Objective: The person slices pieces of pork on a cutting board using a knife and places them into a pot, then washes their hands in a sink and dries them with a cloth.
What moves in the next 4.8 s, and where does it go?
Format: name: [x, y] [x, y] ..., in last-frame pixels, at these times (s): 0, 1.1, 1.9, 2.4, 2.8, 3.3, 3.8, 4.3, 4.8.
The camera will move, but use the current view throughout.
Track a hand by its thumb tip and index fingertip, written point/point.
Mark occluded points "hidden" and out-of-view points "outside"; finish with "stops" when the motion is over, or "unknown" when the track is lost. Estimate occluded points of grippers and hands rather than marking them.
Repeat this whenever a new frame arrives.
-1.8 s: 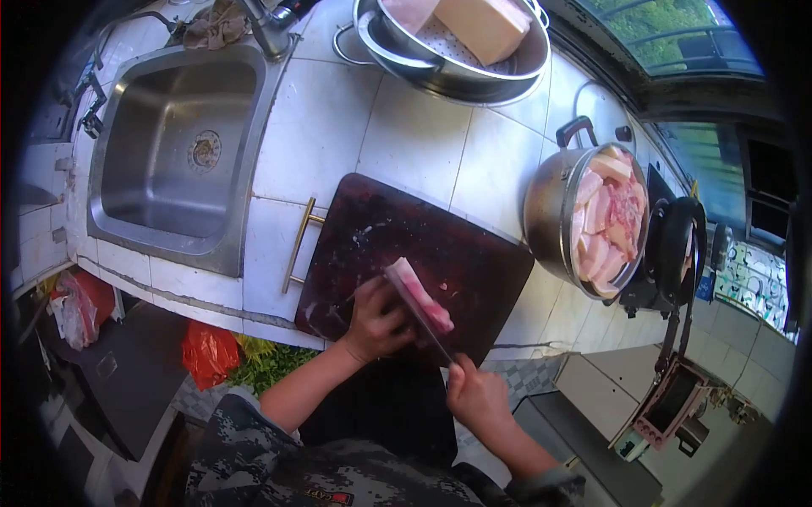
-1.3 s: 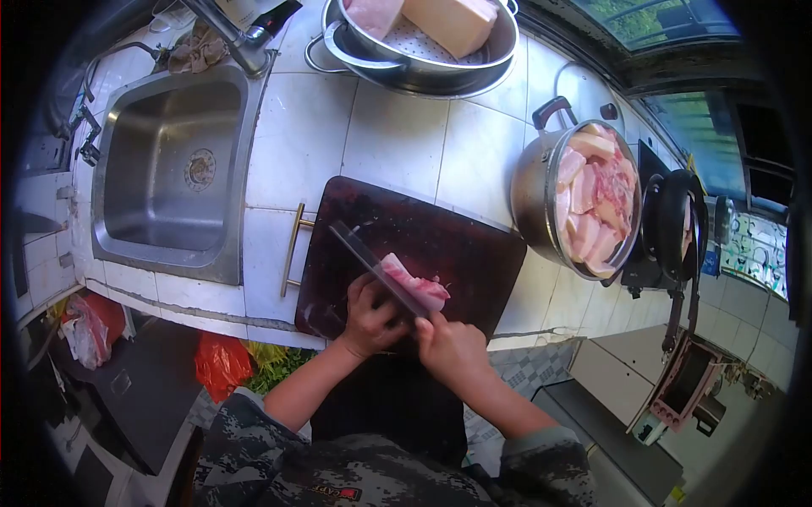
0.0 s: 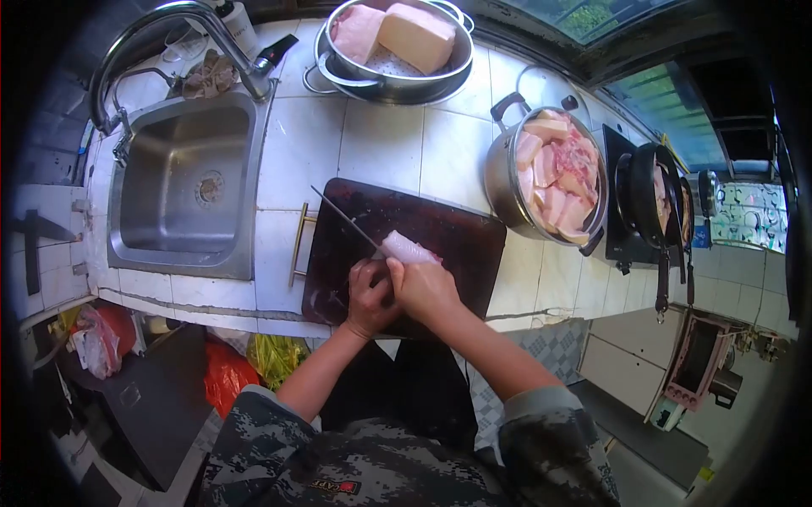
cleaver knife: [353, 224] [375, 254] [386, 262] [427, 287] [417, 302] [416, 294] [412, 298] [412, 299] [380, 268]
pork piece: [382, 270] [386, 286] [389, 284] [397, 281] [394, 276] [391, 275] [388, 278] stops
left hand: [403, 289]/[396, 272] [400, 292]/[395, 275] [398, 294]/[394, 281] [393, 289]/[383, 287] [404, 298]/[397, 289] [401, 287]/[388, 281] [395, 280]/[379, 269] stops
right hand: [392, 262]/[407, 282] [406, 291]/[424, 304] [417, 302]/[434, 311] [469, 337]/[468, 340] [451, 343]/[453, 341] [447, 342]/[449, 343] [450, 346]/[451, 335] [451, 333]/[451, 326] [428, 310]/[427, 303]

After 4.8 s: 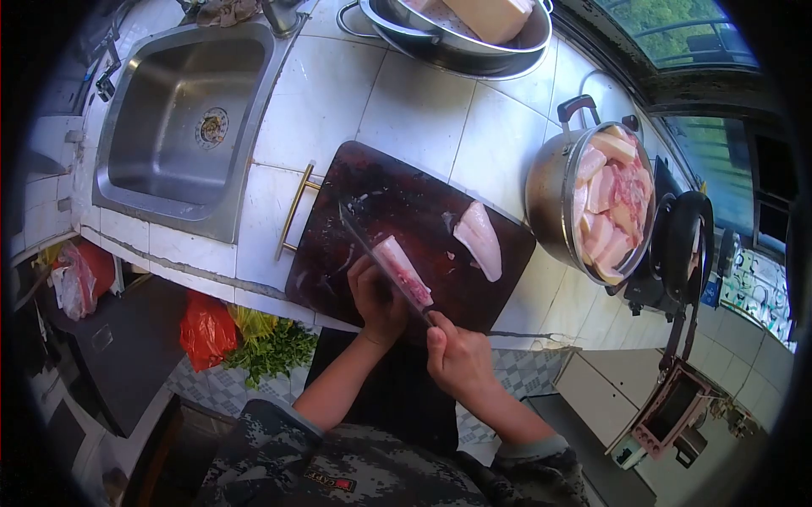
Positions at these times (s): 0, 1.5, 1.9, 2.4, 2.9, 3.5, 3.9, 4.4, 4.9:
cleaver knife: [386, 264] [425, 297] [411, 266] [404, 256] [418, 262] [426, 295] [429, 291] [413, 272] [428, 281]
pork piece: [390, 283] [392, 259] [394, 259] [392, 260] [395, 260] [396, 260] [397, 261] [397, 269] [397, 280]
left hand: [409, 280]/[384, 262] [396, 272]/[382, 259] [399, 274]/[387, 260] [401, 275]/[391, 266] [402, 277]/[393, 268] [405, 278]/[394, 269] [405, 277]/[393, 268] [406, 281]/[395, 272] [384, 284]/[373, 272]
right hand: [434, 328]/[432, 315] [448, 361]/[449, 348] [433, 332]/[437, 322] [427, 322]/[433, 320] [431, 331]/[439, 330] [438, 344]/[444, 343] [441, 343]/[447, 340] [436, 327]/[443, 332] [452, 331]/[455, 342]

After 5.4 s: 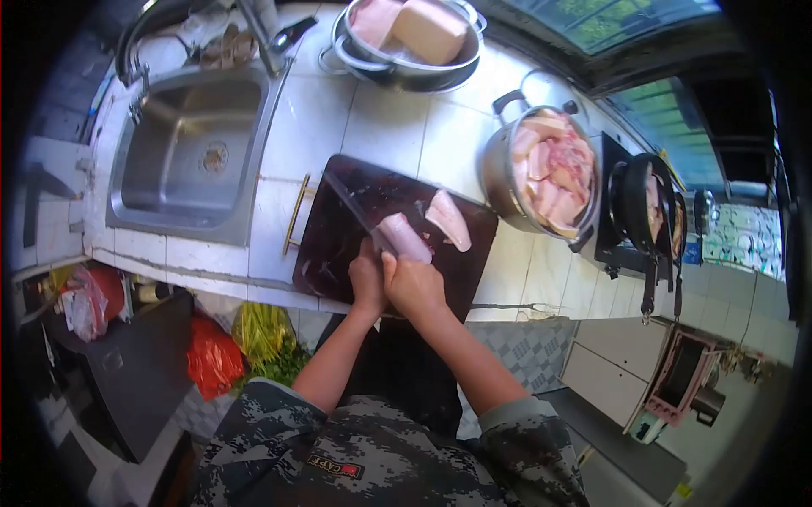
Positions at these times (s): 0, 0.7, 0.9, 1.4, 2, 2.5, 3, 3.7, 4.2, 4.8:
cleaver knife: [359, 215] [382, 218] [408, 250] [384, 232] [361, 195] [384, 190] [397, 263] [413, 241] [542, 302] [556, 288]
pork slice: [406, 238] [406, 238] [406, 238] [406, 238] [406, 238] [406, 238] [406, 238] [406, 238] [406, 238] [412, 254]
pork piece: [378, 253] [387, 257] [386, 260] [385, 251] [374, 247] [366, 278] [365, 281] [351, 266] [565, 168] hidden
left hand: [393, 249]/[380, 245] [384, 245]/[372, 248] [374, 249]/[364, 253] [394, 250]/[382, 241] [392, 254]/[384, 247] [362, 266]/[352, 266] [362, 266]/[352, 264] [352, 254]/[345, 247] [579, 159]/[563, 142] [425, 258]/[387, 232]
right hand: [393, 261]/[403, 278] [410, 256]/[420, 279] [438, 289]/[443, 309] [412, 276]/[419, 295] [385, 234]/[395, 258] [413, 239]/[414, 261] [418, 311]/[413, 332] [428, 285]/[414, 312] [547, 349]/[531, 357] [571, 325]/[558, 332]

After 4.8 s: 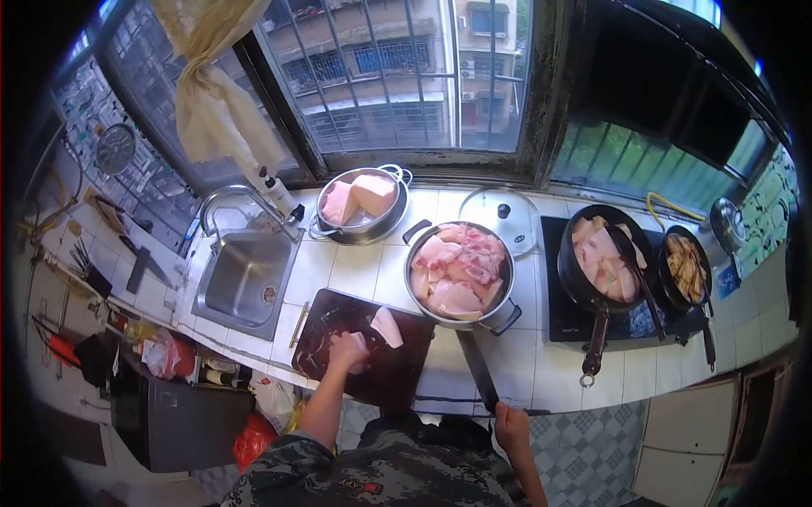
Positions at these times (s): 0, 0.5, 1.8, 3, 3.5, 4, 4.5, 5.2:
cleaver knife: [478, 370] [493, 374] [500, 380] hidden hidden [341, 320] [347, 315] [288, 289]
left hand: [368, 352]/[344, 335] [364, 336]/[353, 328] [387, 329]/[385, 317] unknown
right hand: [499, 404]/[497, 415] [516, 407]/[514, 417] [521, 412]/[520, 422] unknown

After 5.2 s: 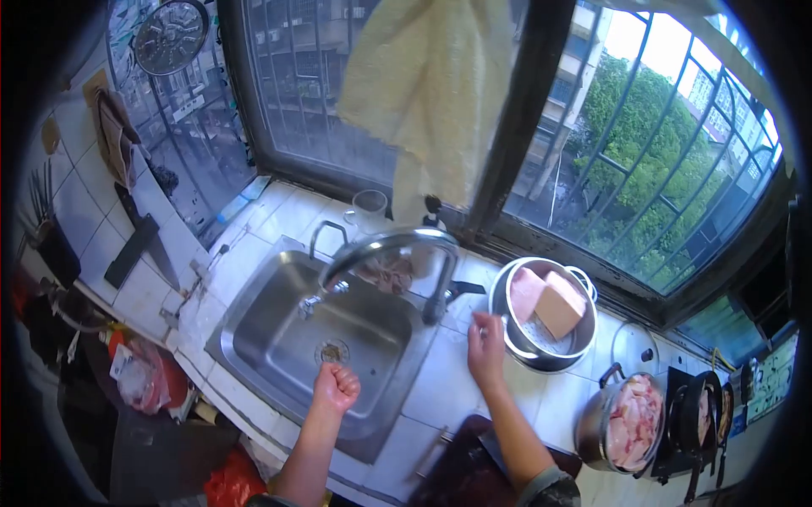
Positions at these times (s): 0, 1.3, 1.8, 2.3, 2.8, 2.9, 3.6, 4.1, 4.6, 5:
left hand: [336, 364]/[329, 376] [307, 307]/[331, 314] [308, 311]/[331, 312] [303, 315]/[330, 311] [304, 313]/[329, 312] [292, 333]/[314, 330] [310, 330]/[314, 321] [313, 330]/[317, 333] [309, 308]/[310, 302] [300, 324]/[314, 320]
right hand: [471, 329]/[476, 317] [302, 314]/[325, 307] [299, 319]/[320, 307] [297, 321]/[322, 306] [299, 316]/[314, 307] [294, 325]/[321, 307] [311, 293]/[311, 292] [300, 337]/[310, 337] [282, 340]/[294, 328] [309, 320]/[321, 314]

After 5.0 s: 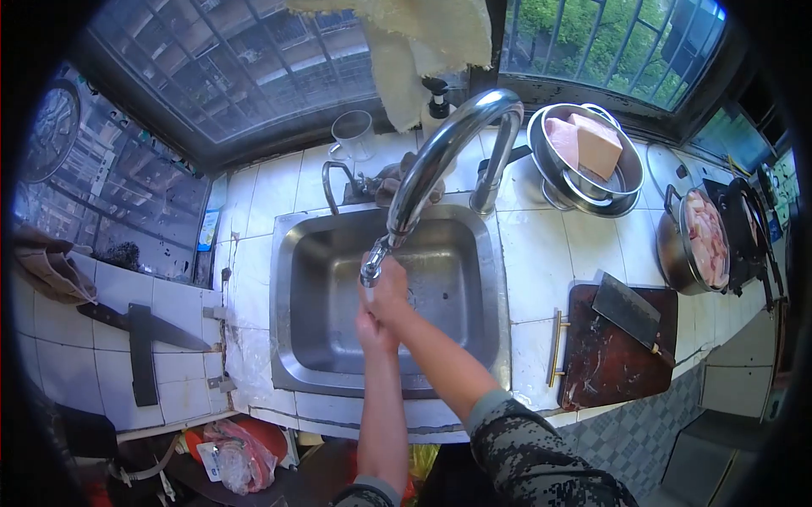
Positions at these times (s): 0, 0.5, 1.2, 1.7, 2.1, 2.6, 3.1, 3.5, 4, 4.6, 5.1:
brown hand cloth: [53, 269] [53, 269] [53, 269] [53, 269] [38, 208] [255, 332] [374, 404] [352, 389] [340, 280] [248, 408] [230, 350]
left hand: [358, 295]/[370, 282] [368, 309]/[373, 304] [362, 324]/[372, 319] [322, 358]/[322, 345] [255, 378]/[259, 362] [201, 321]/[237, 285] [319, 311]/[312, 256] [394, 386]/[341, 332] [220, 328]/[216, 299] [104, 432]/[105, 353] [258, 421]/[232, 393]
right hand: [362, 285]/[371, 270] [507, 171]/[527, 140] [483, 250]/[488, 241] [98, 304]/[103, 282] unknown

